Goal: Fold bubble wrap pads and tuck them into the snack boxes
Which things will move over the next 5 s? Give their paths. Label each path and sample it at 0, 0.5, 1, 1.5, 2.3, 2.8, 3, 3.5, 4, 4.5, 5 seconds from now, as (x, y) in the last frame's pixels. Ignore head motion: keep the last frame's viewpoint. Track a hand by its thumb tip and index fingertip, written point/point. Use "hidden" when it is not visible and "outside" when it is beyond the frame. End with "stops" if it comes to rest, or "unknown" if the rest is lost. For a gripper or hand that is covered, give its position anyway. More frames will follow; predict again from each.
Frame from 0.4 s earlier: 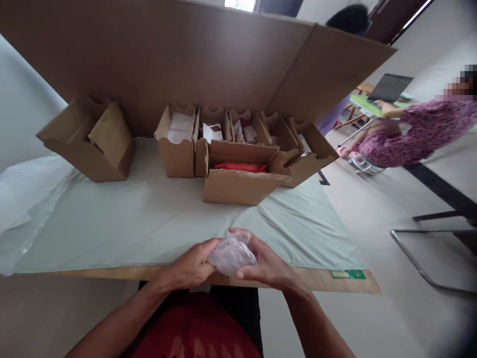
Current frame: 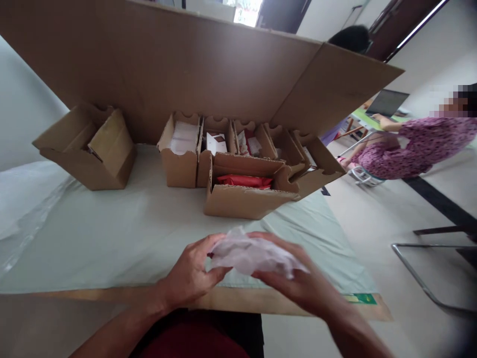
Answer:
folded translucent wrap pad: (253, 256) (256, 155) (223, 187) (223, 182) (219, 185) (219, 185) (219, 185) hidden hidden hidden hidden
cardboard box with red snack packets: (246, 189) (250, 190) (249, 192) (249, 192) (245, 188) (246, 191) (246, 191) (249, 191) (218, 213) (224, 219) (208, 220)
left hand: (220, 260)/(228, 235) (213, 203)/(224, 201) (211, 207)/(224, 204) (208, 206)/(222, 203) (209, 206)/(222, 203) (208, 206)/(212, 192) (211, 202)/(193, 179) (220, 191)/(215, 177) (182, 222)/(180, 198) (173, 233)/(167, 196) (156, 237)/(154, 203)
right hand: (253, 266)/(247, 236) (254, 170)/(253, 148) (228, 191)/(218, 195) (230, 186)/(216, 178) (231, 187)/(220, 187) unknown

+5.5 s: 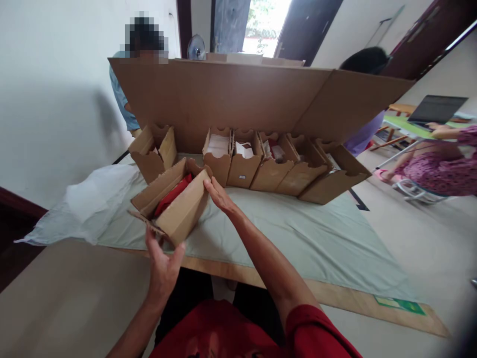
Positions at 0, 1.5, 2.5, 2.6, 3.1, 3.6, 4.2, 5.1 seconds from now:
cardboard box with red snack packets: (173, 202) (190, 155) stops
cardboard box with red and white snack packets: (154, 151) (154, 151) (142, 188) (136, 203) (145, 214) (232, 205) (256, 188) (255, 187)
left hand: (182, 241)/(156, 220) (199, 187)/(186, 173) (127, 202)/(129, 206) (115, 226)/(115, 232) (135, 246)/(129, 237) unknown
right hand: (205, 178)/(201, 174) (203, 215)/(201, 211) (205, 211)/(203, 211) (204, 208)/(202, 205) (175, 222)/(176, 206) (251, 227)/(254, 224) (269, 209)/(274, 206) (267, 225)/(271, 219)

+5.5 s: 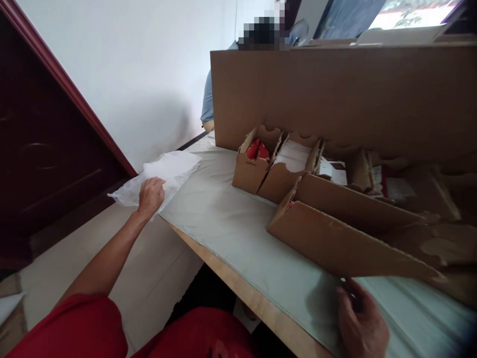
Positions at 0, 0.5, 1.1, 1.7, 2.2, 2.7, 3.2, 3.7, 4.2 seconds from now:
clear bubble wrap sheet: (155, 183) (157, 180) (246, 297) (237, 280) (286, 300) (286, 300) (293, 295) (299, 289) (299, 293)
left hand: (160, 189)/(166, 184) (180, 182)/(186, 177) (271, 277)/(280, 255) (208, 228)/(207, 227) (233, 258)/(233, 234) (223, 288)/(241, 285) (241, 270)/(237, 277) (249, 247)/(238, 247) (244, 256)/(240, 255)
right hand: (339, 287)/(344, 279) (339, 288)/(344, 278) (329, 305)/(329, 295) (291, 310)/(291, 299) (358, 303)/(361, 292) outside outside outside outside

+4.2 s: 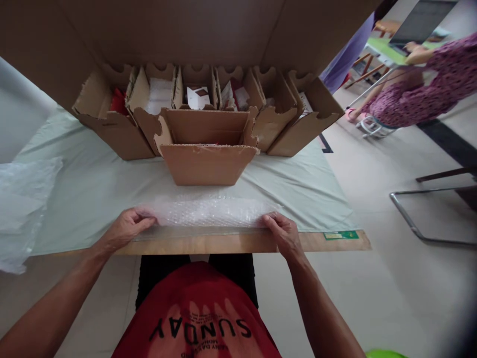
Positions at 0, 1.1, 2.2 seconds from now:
left hand: (157, 218)/(158, 219) (156, 219)/(152, 202) (184, 233)/(190, 216)
right hand: (264, 216)/(264, 224) (261, 220)/(267, 207) (242, 221)/(237, 209)

